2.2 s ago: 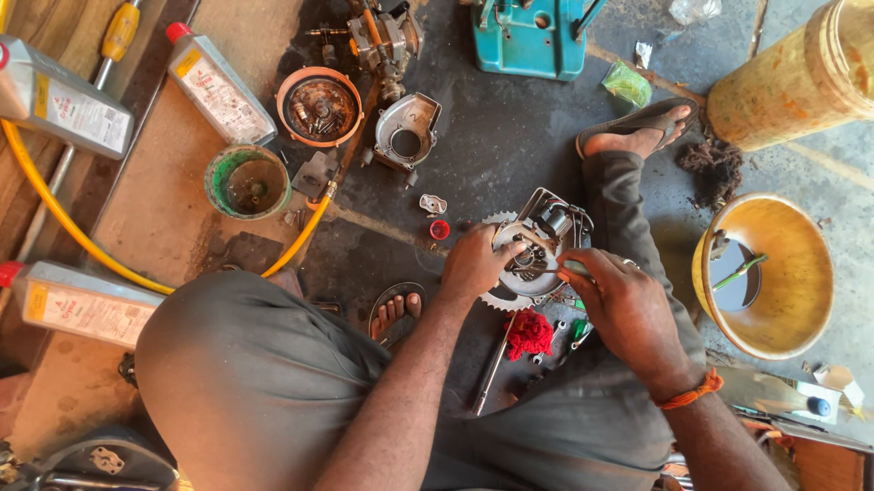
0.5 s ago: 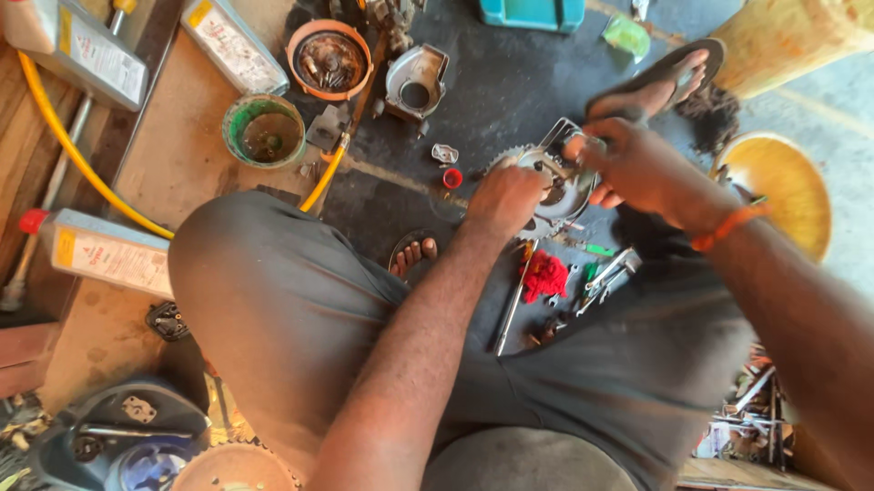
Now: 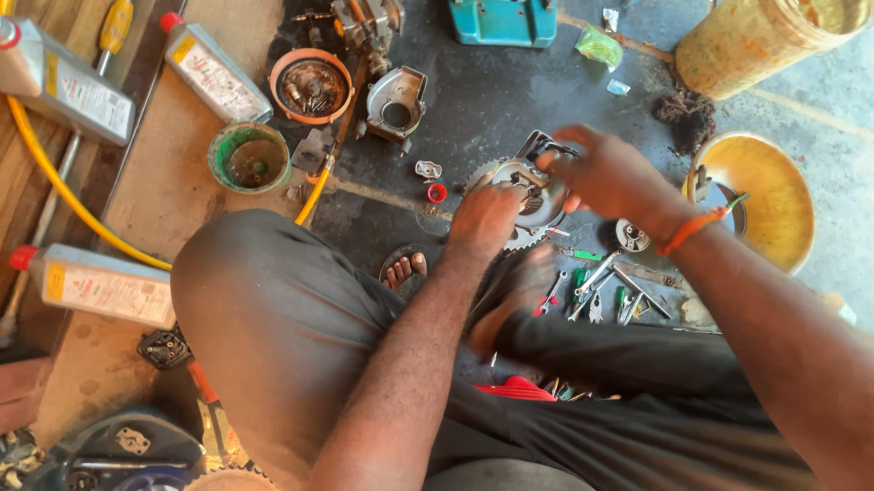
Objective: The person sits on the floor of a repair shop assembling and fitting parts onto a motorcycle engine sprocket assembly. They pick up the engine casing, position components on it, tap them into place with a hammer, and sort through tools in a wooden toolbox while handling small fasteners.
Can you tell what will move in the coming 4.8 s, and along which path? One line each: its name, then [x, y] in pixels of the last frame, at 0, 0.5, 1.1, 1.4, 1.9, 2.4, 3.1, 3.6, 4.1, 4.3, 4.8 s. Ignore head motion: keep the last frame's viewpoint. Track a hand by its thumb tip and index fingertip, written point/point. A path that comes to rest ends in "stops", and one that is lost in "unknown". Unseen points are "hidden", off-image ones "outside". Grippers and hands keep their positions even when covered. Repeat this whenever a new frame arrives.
T-handle wrench with grey-green grip: [557, 188] [542, 159] [542, 168] [548, 162] [537, 157] [545, 141] [526, 136] [538, 157] [549, 157] [533, 152] [525, 164]
metal motor assembly with toothed disc: [520, 198] [508, 174] [510, 168] [513, 165] [516, 167] [509, 166] [498, 161] stops
red rag: [529, 281] [529, 281] [529, 281] [524, 281] [562, 284] stops
long steel T-shaped socket wrench: hidden hidden [558, 239] [551, 228] [601, 252] [611, 258] stops
left hand: [526, 195]/[526, 196] [506, 180]/[508, 179] [497, 186]/[500, 185] [507, 188]/[507, 190] [510, 180]/[506, 180] [510, 180]/[505, 176] [498, 168]/[502, 163] [502, 167]/[507, 163] [500, 169]/[507, 163] [499, 166]/[507, 164] [498, 174]/[501, 168]
right hand: [536, 167]/[535, 129] [547, 121]/[543, 139] [498, 224]/[511, 235] [506, 221]/[519, 224] [571, 209]/[586, 210] [579, 147]/[537, 116] [524, 149]/[517, 122] [528, 130]/[524, 137] [521, 149]/[511, 107] [529, 127]/[522, 125] [521, 130]/[524, 131]

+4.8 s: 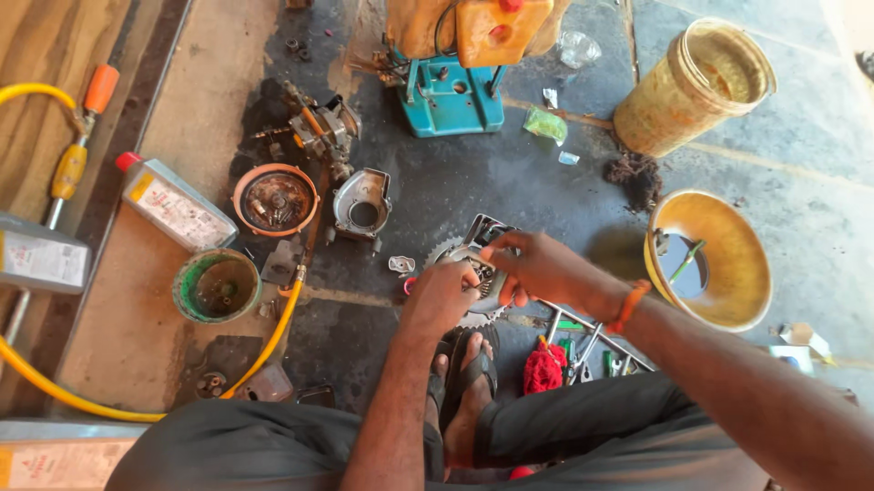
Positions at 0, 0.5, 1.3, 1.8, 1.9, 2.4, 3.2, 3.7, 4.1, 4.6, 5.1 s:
T-handle wrench with grey-green grip: [497, 284] [507, 267] [499, 280] [489, 272] [482, 276] [497, 269] [494, 284] [506, 269] [500, 271] [500, 291] [486, 260]
left hand: [472, 289]/[474, 283] [470, 294]/[471, 283] [464, 272]/[446, 264] [461, 278]/[457, 273] [463, 278]/[460, 273] [461, 278]/[450, 273] [461, 279]/[460, 279] stops
right hand: [490, 265]/[492, 256] [510, 286]/[499, 238] [493, 271]/[486, 237] [490, 298]/[471, 233] [495, 290]/[470, 233] [502, 274]/[491, 248] [493, 274]/[488, 257] [487, 284]/[478, 235] [496, 284]/[485, 235] [488, 296]/[461, 238] [493, 273]/[481, 246]

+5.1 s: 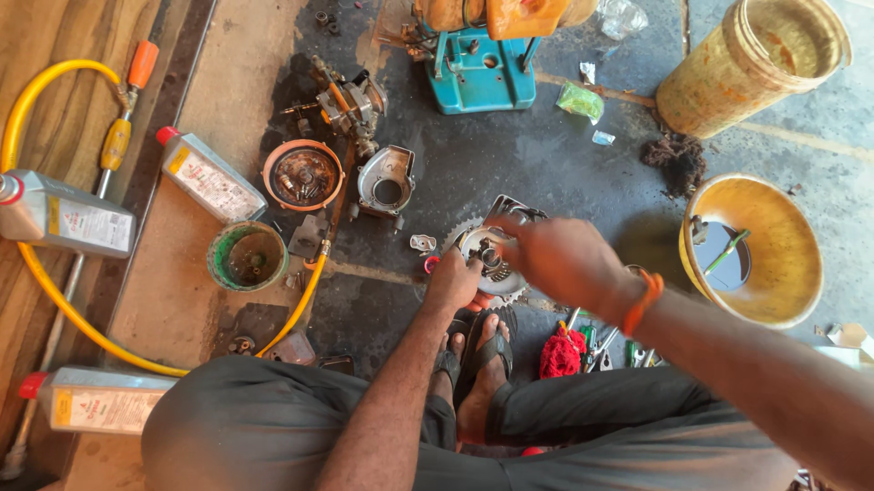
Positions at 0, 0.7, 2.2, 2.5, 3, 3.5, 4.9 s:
T-handle wrench with grey-green grip: [503, 241] [516, 241] [506, 250] [505, 251] [503, 255] [519, 272] [523, 240]
left hand: [479, 259]/[475, 262] [479, 258]/[476, 259] [480, 257]/[475, 255] [479, 256]/[471, 248] [477, 256]/[470, 249] [481, 261]/[468, 245] [527, 263]/[525, 252]
right hand: [504, 255]/[495, 227] [493, 247]/[500, 217] [541, 269]/[496, 240] [540, 271]/[495, 241] [495, 268]/[510, 238] [521, 286]/[503, 275] [535, 248]/[526, 212]

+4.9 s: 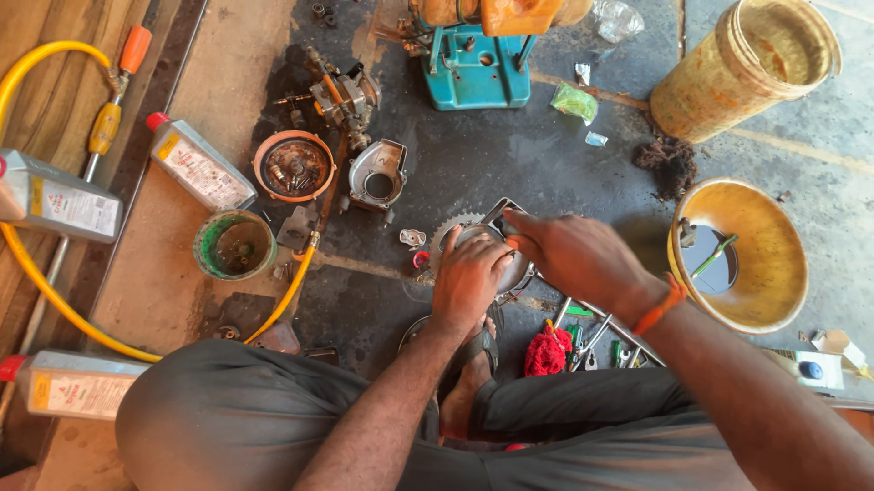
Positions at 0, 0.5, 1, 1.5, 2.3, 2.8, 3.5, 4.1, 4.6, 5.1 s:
T-handle wrench with grey-green grip: [505, 235] [512, 234] [531, 240] [529, 234] [535, 237] [532, 241] [528, 254] [524, 261] [546, 246] [531, 243]
left hand: [510, 258]/[508, 247] [508, 256]/[507, 249] [516, 255]/[523, 243] [509, 255]/[507, 248] [505, 256]/[506, 249] [508, 257]/[510, 251] [506, 267]/[502, 249] [512, 275]/[509, 249] [524, 284]/[467, 213] [525, 287]/[465, 212]
right hand: [515, 242]/[507, 206] [524, 250]/[508, 211] [569, 228]/[559, 221] [517, 248]/[513, 231] [523, 253]/[520, 239] [535, 263]/[549, 196] [529, 260]/[521, 210] [533, 239]/[545, 229] [525, 255]/[530, 208] [538, 246]/[532, 205]

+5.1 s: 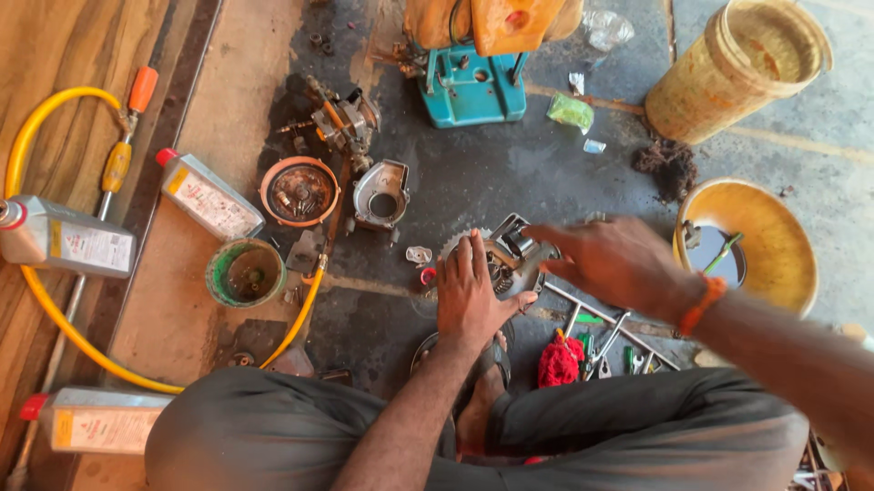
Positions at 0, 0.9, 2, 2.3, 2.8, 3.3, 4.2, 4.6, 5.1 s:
T-handle wrench with grey-green grip: [538, 256] [547, 253] [541, 258] [540, 247] [562, 254] [546, 255] [530, 256] [537, 255] [531, 259]
left hand: [534, 300]/[470, 229] [535, 299]/[469, 230] [534, 301]/[471, 233] [534, 294]/[519, 245] [528, 274]/[518, 267] [522, 276]/[519, 265] [518, 278]/[520, 264] [513, 278]/[514, 267] [512, 279]/[513, 267]
right hand: [545, 259]/[536, 219] [540, 247]/[538, 238] [527, 275]/[533, 222] [536, 258]/[529, 233] [575, 259]/[559, 252] [529, 266]/[529, 256] [543, 269]/[545, 254] [550, 292]/[524, 246] [544, 274]/[525, 244]

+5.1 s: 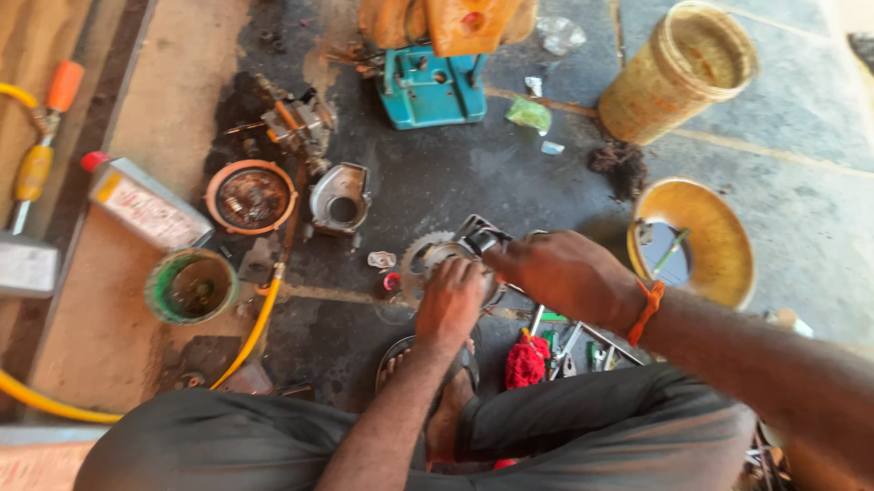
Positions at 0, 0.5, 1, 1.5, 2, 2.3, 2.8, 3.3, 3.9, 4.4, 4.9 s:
T-handle wrench with grey-green grip: [497, 259] [510, 253] [510, 255] [507, 258] [504, 263] [513, 259] [497, 259] [509, 244] [504, 250] [504, 257] [503, 245]
left hand: [479, 280]/[480, 268] [494, 287]/[439, 231] stops
right hand: [511, 274]/[491, 245] [503, 253]/[499, 232] [500, 252]/[502, 228] [491, 270]/[472, 218] [489, 268]/[471, 213] [494, 274]/[481, 222] [480, 264]/[468, 218] [498, 253]/[501, 226] [485, 283]/[465, 229] [493, 272]/[478, 228] [497, 255]/[491, 223]

